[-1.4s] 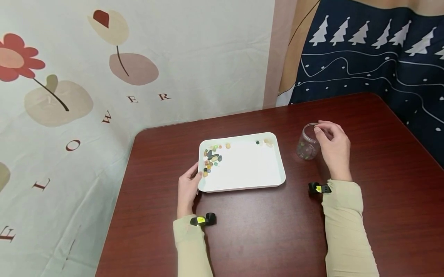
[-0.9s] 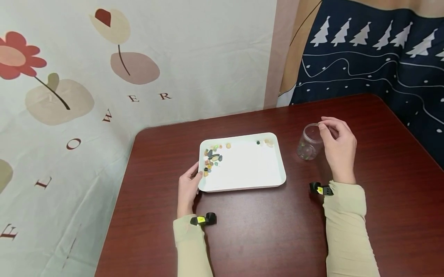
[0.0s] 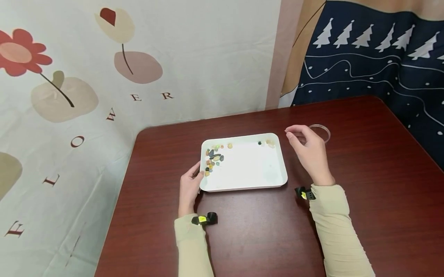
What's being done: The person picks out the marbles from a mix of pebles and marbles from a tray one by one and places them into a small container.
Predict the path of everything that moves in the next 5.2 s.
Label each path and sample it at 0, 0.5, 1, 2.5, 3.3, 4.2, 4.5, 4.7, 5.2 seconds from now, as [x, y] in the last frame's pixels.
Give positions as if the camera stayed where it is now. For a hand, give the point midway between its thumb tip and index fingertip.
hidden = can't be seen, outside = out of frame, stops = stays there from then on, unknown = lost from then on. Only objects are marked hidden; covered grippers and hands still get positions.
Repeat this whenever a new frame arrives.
right hand: [282, 132] [257, 141] [241, 143] [219, 142] [211, 149] [213, 151] [213, 153] [213, 152] [217, 149]

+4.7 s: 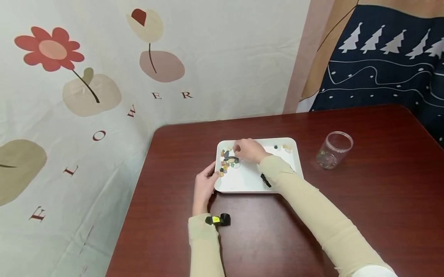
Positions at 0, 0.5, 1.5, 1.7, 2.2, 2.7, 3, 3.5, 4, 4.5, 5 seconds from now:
light green glass marble: [234, 150] [241, 148] [255, 155] [257, 156] [269, 156] [285, 153] [289, 151] [304, 145] [327, 137] [347, 133] [351, 132]
right hand: [229, 153] [234, 150] [248, 155] [251, 156] [261, 157] [276, 152] [281, 150] [296, 144] [319, 136] [340, 133] [346, 132]

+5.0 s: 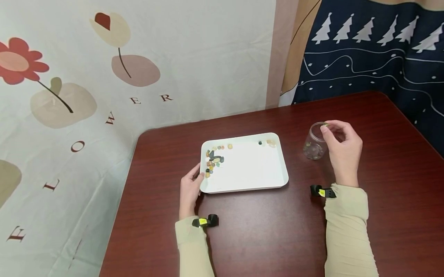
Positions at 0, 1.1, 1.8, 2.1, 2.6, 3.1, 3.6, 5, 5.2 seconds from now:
right hand: [321, 125] [318, 128] [316, 129] [316, 129] [316, 129] [325, 124] [329, 123] [287, 131] [282, 133]

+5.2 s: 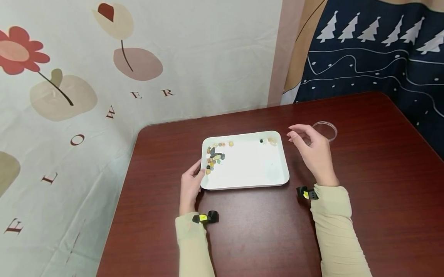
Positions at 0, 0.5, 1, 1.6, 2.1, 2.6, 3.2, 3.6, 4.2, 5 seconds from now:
right hand: [286, 131] [271, 136] [259, 136] [245, 136] [232, 138] [223, 144] [212, 153] [211, 160] [205, 165] [205, 165]

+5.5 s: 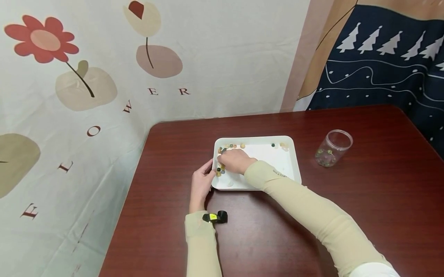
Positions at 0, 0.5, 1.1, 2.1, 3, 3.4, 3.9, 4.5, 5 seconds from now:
yellow-green glass marble: [222, 162] [222, 161] [226, 152] [253, 147] [279, 145] [291, 141] [306, 137] [327, 131] [340, 129]
right hand: [219, 165] [218, 162] [221, 154] [246, 148] [273, 145] [285, 142] [302, 136] [321, 130] [335, 128]

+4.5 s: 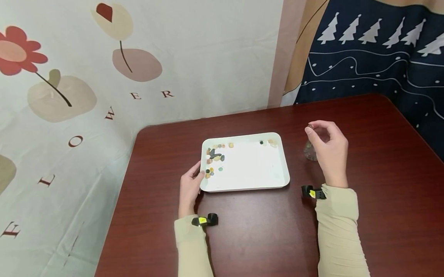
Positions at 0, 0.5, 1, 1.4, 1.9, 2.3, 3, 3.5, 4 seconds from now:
yellow-green glass marble: [310, 126] [323, 123] [326, 125] [325, 128] hidden hidden hidden hidden hidden
right hand: [304, 126] [318, 123] [320, 125] [320, 127] [320, 129] [320, 129] [320, 129] [324, 125] [328, 122]

